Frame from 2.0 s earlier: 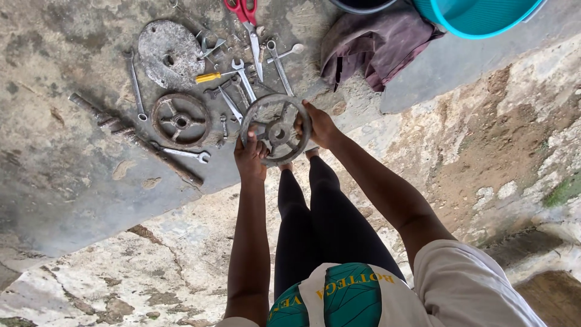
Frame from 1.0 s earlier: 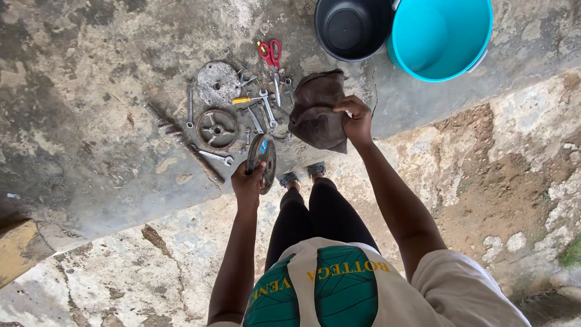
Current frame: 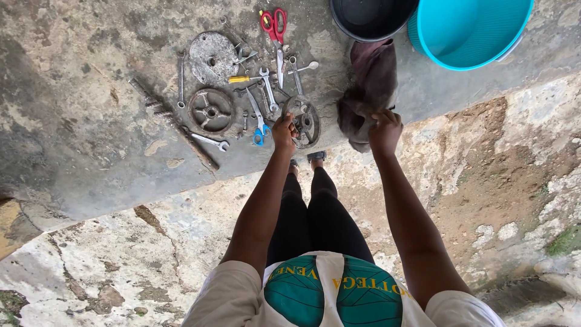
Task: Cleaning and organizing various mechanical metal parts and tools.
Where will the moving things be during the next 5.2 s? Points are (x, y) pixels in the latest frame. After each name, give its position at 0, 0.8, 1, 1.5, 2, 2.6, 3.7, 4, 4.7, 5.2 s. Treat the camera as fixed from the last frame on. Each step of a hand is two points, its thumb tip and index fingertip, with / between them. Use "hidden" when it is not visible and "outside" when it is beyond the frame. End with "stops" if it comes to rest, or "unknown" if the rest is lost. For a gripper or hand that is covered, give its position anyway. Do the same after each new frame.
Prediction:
grey spoked metal wheel: (301, 123) (326, 81) (327, 73) (314, 82) stops
dark purple cloth: (368, 94) (378, 89) (376, 89) (373, 91) (357, 107) (321, 203) (370, 209) (375, 242) (354, 188) (390, 161)
left hand: (289, 112)/(293, 116) (309, 82)/(308, 84) (307, 70)/(304, 75) (292, 79)/(291, 87) (298, 139)/(296, 136) (333, 198)/(334, 176) (321, 225)/(302, 188) (365, 259)/(373, 226) (348, 167)/(345, 145) (316, 65)/(313, 68)
right hand: (375, 120)/(373, 114) (344, 86)/(342, 79) (342, 80)/(345, 78) (350, 93)/(351, 79) (362, 130)/(365, 129) (344, 180)/(346, 184) (388, 188)/(383, 175) (375, 187)/(349, 183) (356, 181)/(344, 154) (386, 159)/(380, 145)

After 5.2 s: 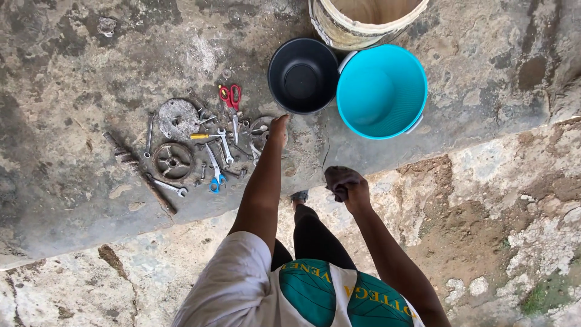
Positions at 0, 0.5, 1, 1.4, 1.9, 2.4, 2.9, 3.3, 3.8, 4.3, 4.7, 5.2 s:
dark purple cloth: (340, 181) (345, 178) (323, 152) (278, 177) (297, 208) (312, 215) (275, 274) (278, 259) (307, 227) (341, 189) (317, 218) (308, 236)
black plastic basin: (303, 76) (301, 80) (310, 154) (310, 211) (316, 265) (320, 299) (319, 301) (331, 300) (330, 325) outside outside (326, 236)
left hand: (289, 112)/(288, 115) (288, 99)/(282, 105) (276, 154)/(273, 156) (272, 208)/(268, 193) (279, 240)/(274, 239) (281, 260)/(273, 262) (249, 265)/(260, 244) (278, 262)/(274, 268) (292, 272)/(274, 276) (273, 280)/(266, 290) (280, 309)/(267, 324) (250, 232)/(266, 225)
right hand: (341, 182)/(336, 171) (349, 179)/(346, 169) (317, 162)/(319, 148) (282, 188)/(272, 183) (302, 214)/(291, 208) (310, 224)/(305, 219) (277, 272)/(276, 283) (274, 249)/(268, 257) (308, 219)/(309, 229) (328, 193)/(339, 187) (319, 202)/(315, 206) (348, 196)/(350, 178)

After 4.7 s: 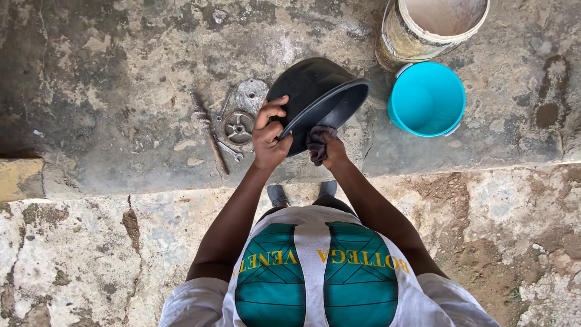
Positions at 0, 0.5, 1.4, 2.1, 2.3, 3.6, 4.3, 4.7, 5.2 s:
dark purple cloth: (319, 144) (311, 140) (293, 131) (325, 147) (310, 143) (321, 162) (245, 168) (209, 182) (188, 183)
black plastic basin: (316, 102) (330, 117) (303, 103) (289, 120) (283, 114) (284, 124) (217, 137) (180, 169) (163, 173)
left hand: (288, 129)/(276, 138) (269, 118)/(283, 118) (286, 124)/(287, 111) (278, 131)/(273, 123) (294, 138)/(286, 125) (293, 172)/(288, 162) (188, 175)/(190, 181) (162, 197)/(164, 202) (155, 197)/(153, 201)
right hand: (324, 129)/(320, 131) (349, 111)/(353, 101) (301, 127)/(297, 121) (327, 138)/(320, 130) (311, 147)/(315, 133) (311, 142)/(313, 146) (235, 149)/(239, 153) (194, 169)/(202, 171) (174, 174)/(184, 174)

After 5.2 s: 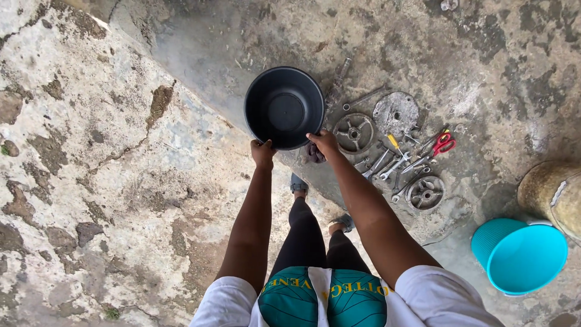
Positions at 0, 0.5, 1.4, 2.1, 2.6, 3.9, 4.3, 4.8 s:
dark purple cloth: (314, 153) (309, 155) (398, 173) (422, 179) (433, 189) outside outside outside
black plastic basin: (284, 108) (282, 105) (300, 62) stops
shiny open-ended wrench: (394, 166) (394, 166) (394, 166) (401, 123) (410, 134) (546, 265) (536, 257) (569, 266)
left hand: (271, 139)/(264, 139) (275, 136)/(270, 135) (388, 163)/(390, 162) (411, 130)/(407, 129) (422, 137)/(419, 138) (549, 302)/(568, 297) (541, 291)/(550, 282) (567, 305)/(565, 305)
right hand: (307, 133)/(313, 137) (306, 143)/(313, 135) (403, 168)/(401, 163) (426, 176)/(426, 171) (438, 187)/(438, 182) outside outside outside

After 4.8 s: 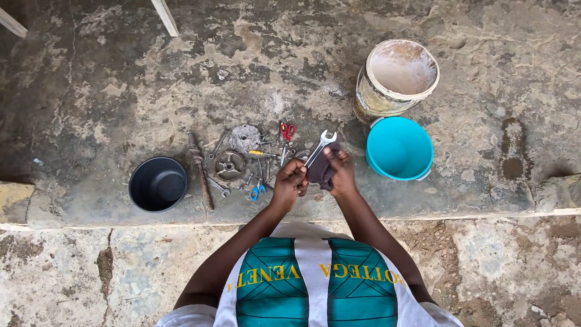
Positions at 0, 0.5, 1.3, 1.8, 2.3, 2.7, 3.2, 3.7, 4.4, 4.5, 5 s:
dark purple cloth: (322, 167) (318, 167) (324, 177) (335, 162) (321, 162) (339, 161) (317, 170) (322, 176) (302, 190) (302, 190) (318, 173)
shiny open-ended wrench: (316, 153) (321, 142) (306, 160) (308, 154) (310, 152) (313, 157) (323, 150) (319, 162) (289, 162) (285, 159) (279, 156)
left hand: (303, 169)/(305, 170) (304, 172)/(301, 178) (297, 157)/(299, 158) (296, 155)/(297, 152) (303, 161)/(303, 156) (299, 163)/(301, 156) (305, 166)/(307, 159) (309, 169)/(310, 170) (296, 152)/(297, 154) (286, 147)/(290, 151) (265, 149)/(267, 150)
right hand: (329, 149)/(327, 147) (320, 152)/(319, 152) (317, 170)/(323, 164) (326, 156)/(329, 154) (325, 149)/(328, 145) (344, 147)/(345, 141) (321, 154)/(320, 153) (322, 162)/(320, 157) (293, 181)/(299, 177) (293, 182)/(298, 177) (311, 162)/(312, 161)

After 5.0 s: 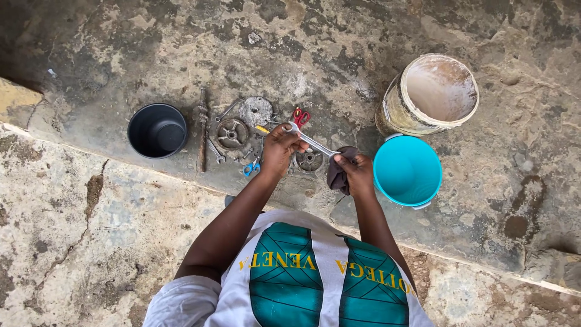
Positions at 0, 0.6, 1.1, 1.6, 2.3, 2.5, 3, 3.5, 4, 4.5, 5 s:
dark purple cloth: (340, 170) (339, 167) (328, 180) (313, 195) (366, 167) (360, 164) (331, 179) (325, 194) (318, 203) (281, 198) (245, 182)
shiny open-ended wrench: (313, 144) (335, 152) (325, 160) (308, 162) (341, 160) (347, 158) (333, 153) (320, 147) (276, 138) (252, 154) (221, 156)
left hand: (296, 132)/(298, 133) (324, 168)/(323, 171) (317, 164)/(321, 159) (313, 154)/(316, 155) (324, 167)/(325, 163) (335, 172)/(337, 170) (319, 166)/(317, 163) (319, 159)/(325, 159) (281, 146)/(289, 146) (256, 165)/(261, 161) (230, 168)/(229, 165)
right hand: (337, 157)/(338, 156) (345, 150)/(347, 149) (324, 168)/(325, 168) (307, 186)/(309, 183) (369, 153)/(373, 149) (365, 150)/(369, 146) (326, 169)/(326, 166) (321, 181)/(319, 180) (308, 183)/(310, 188) (268, 182)/(265, 182) (232, 168)/(233, 171)

